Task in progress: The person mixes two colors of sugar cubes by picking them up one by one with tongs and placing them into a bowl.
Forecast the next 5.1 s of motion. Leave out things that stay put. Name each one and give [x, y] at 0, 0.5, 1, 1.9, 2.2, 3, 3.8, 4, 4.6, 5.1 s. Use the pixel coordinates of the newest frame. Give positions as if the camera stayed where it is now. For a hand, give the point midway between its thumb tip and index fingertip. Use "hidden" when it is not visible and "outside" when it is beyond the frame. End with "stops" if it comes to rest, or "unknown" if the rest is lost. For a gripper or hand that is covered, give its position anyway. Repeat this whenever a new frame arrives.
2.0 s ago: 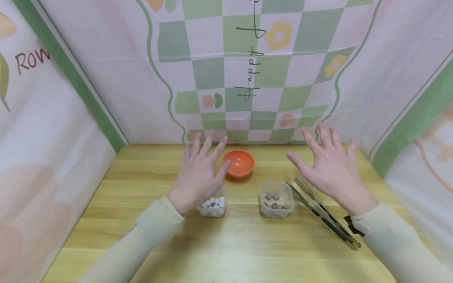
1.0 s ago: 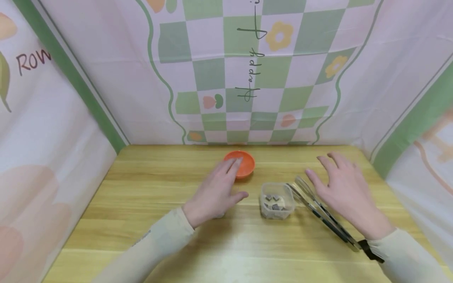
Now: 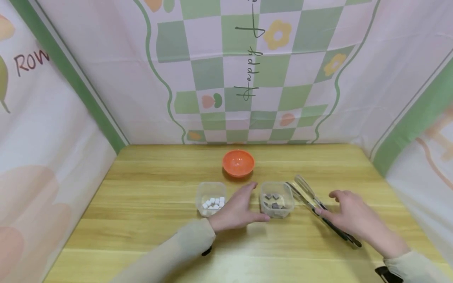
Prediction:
metal tongs with dark grips: [324, 213] [324, 213] [324, 212] [326, 209] [330, 204] [335, 197] [340, 191] [338, 190] [326, 189] [319, 189]
left hand: [272, 198] [276, 195] [281, 195] stops
right hand: [333, 202] [335, 211] [334, 217] [336, 216] [341, 210] [352, 203] [364, 194] [361, 193] [347, 192] [337, 190]

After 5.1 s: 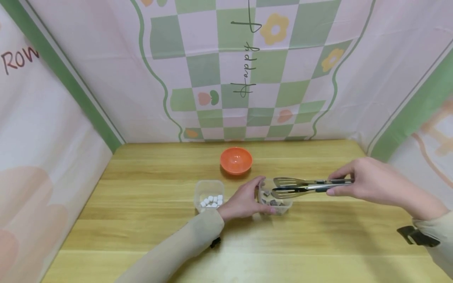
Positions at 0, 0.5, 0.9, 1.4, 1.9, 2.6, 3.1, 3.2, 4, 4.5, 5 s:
metal tongs with dark grips: [317, 186] [312, 187] [308, 190] [304, 189] [301, 190] [305, 190] [309, 190] [310, 189] [307, 181] [298, 173] [298, 165]
brown sugar cube: hidden hidden hidden hidden hidden hidden hidden hidden [271, 184] [263, 176] [264, 166]
right hand: [335, 187] [329, 189] [325, 193] [321, 193] [320, 195] [325, 195] [329, 194] [330, 194] [327, 185] [318, 177] [322, 169]

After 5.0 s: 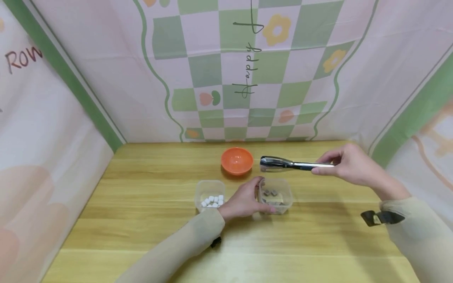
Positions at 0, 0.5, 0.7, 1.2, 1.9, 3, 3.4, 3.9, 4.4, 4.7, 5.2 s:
metal tongs with dark grips: [299, 166] [284, 156] [277, 155] [266, 156] [261, 157] [300, 159] [312, 172] [305, 184] [300, 187] [297, 187] [294, 186]
brown sugar cube: [265, 167] [252, 157] [248, 156] [240, 157] [236, 160] [237, 170] stops
right hand: [323, 170] [304, 159] [297, 158] [285, 159] [280, 160] [322, 162] [335, 175] [328, 185] [321, 188] [317, 189] [314, 188]

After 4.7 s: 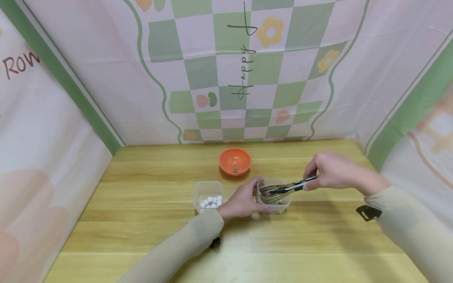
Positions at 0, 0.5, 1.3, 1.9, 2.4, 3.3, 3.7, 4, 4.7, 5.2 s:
metal tongs with dark grips: [294, 186] [291, 185] [291, 185] [291, 184] [290, 185] [294, 185] [299, 183] [305, 178] [293, 160] [276, 156]
brown sugar cube: hidden hidden hidden hidden hidden hidden [266, 191] [269, 187] [258, 164] [245, 159]
right hand: [314, 188] [311, 187] [311, 186] [311, 186] [309, 187] [313, 188] [320, 185] [326, 180] [315, 162] [295, 157]

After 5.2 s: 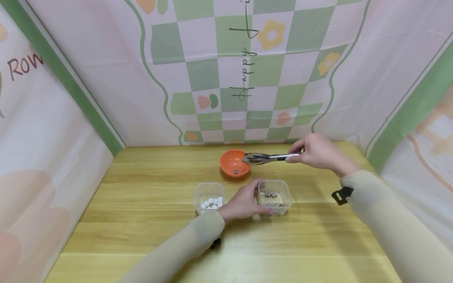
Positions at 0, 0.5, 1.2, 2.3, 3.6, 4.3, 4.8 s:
metal tongs with dark grips: [277, 157] [265, 157] [265, 156] [305, 170] [294, 189] [293, 190] [294, 185]
brown sugar cube: [246, 160] [238, 161] [238, 166] stops
right hand: [296, 159] [283, 158] [283, 156] [326, 171] [312, 189] [311, 190] [313, 186]

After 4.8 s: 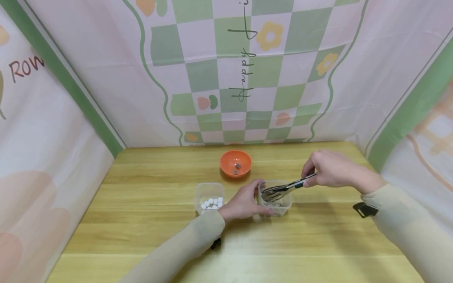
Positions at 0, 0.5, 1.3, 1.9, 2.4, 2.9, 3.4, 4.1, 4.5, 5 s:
metal tongs with dark grips: [294, 185] [294, 187] [291, 187] [299, 182] [302, 170] [282, 158] [266, 156] [271, 156] [288, 159] [297, 166]
brown sugar cube: hidden hidden hidden [269, 191] [270, 176] [253, 164] [240, 160] [240, 170] stops
right hand: [312, 185] [311, 189] [309, 187] [320, 182] [322, 171] [302, 158] [284, 157] [289, 157] [307, 160] [317, 167]

